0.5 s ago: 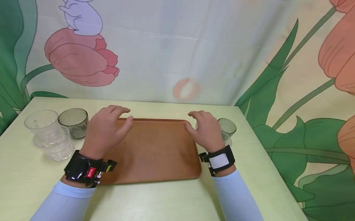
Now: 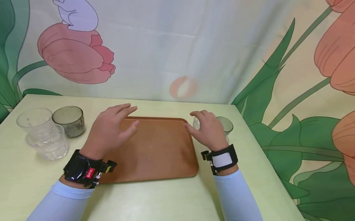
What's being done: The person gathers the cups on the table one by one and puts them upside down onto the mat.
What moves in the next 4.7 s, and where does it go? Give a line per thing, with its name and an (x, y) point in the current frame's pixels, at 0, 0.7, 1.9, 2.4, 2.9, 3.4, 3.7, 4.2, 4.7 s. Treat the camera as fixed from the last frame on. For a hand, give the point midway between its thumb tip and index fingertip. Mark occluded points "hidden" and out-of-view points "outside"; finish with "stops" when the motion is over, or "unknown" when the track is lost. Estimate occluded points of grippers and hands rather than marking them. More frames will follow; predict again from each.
clear faceted glass cup: (218, 142) (218, 142) (218, 142) (216, 143) (215, 143) (213, 143) (212, 142) (211, 141) (208, 139)
left hand: (137, 115) (144, 119) (151, 123) (156, 129) (156, 129) (155, 128) (154, 127) stops
right hand: (183, 119) (197, 126) (204, 133) (204, 133) (203, 134) (203, 134) stops

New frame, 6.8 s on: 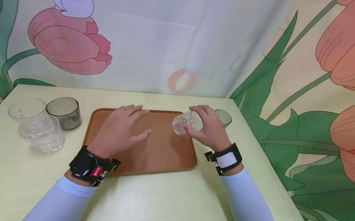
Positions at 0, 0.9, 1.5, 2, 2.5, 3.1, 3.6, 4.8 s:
clear faceted glass cup: (186, 123) (176, 122) (174, 121) (166, 121) (160, 120) (157, 122) stops
right hand: (183, 117) (175, 116) (172, 115) (168, 115) (163, 114) stops

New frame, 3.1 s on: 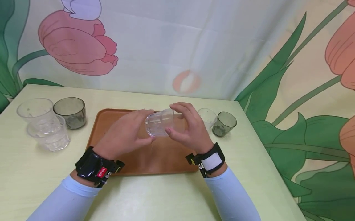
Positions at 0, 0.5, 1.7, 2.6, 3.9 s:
clear faceted glass cup: (161, 123) (161, 122) (161, 122) (158, 121) (149, 123)
right hand: (166, 117) (166, 117) (167, 115) (164, 121) (162, 123)

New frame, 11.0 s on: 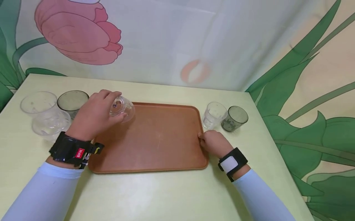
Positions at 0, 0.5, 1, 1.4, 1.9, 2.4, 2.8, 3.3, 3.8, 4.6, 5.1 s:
left hand: (125, 105) (126, 105) (125, 106) (125, 104) (127, 103) (126, 104) (127, 103) (129, 103) (132, 102) (141, 104) (144, 106)
right hand: (193, 136) (194, 136) (193, 136) (194, 135) (194, 136) (194, 136) (194, 136) (195, 137) (188, 122) (185, 107) (183, 107)

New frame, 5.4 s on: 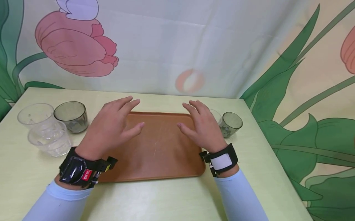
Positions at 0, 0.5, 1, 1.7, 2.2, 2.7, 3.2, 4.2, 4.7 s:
left hand: (141, 112) (140, 113) (141, 115) (145, 117) (148, 118) (152, 121) (155, 124) (158, 128) (160, 130)
right hand: (177, 114) (178, 114) (179, 115) (185, 117) (192, 117) (197, 118) (198, 117) stops

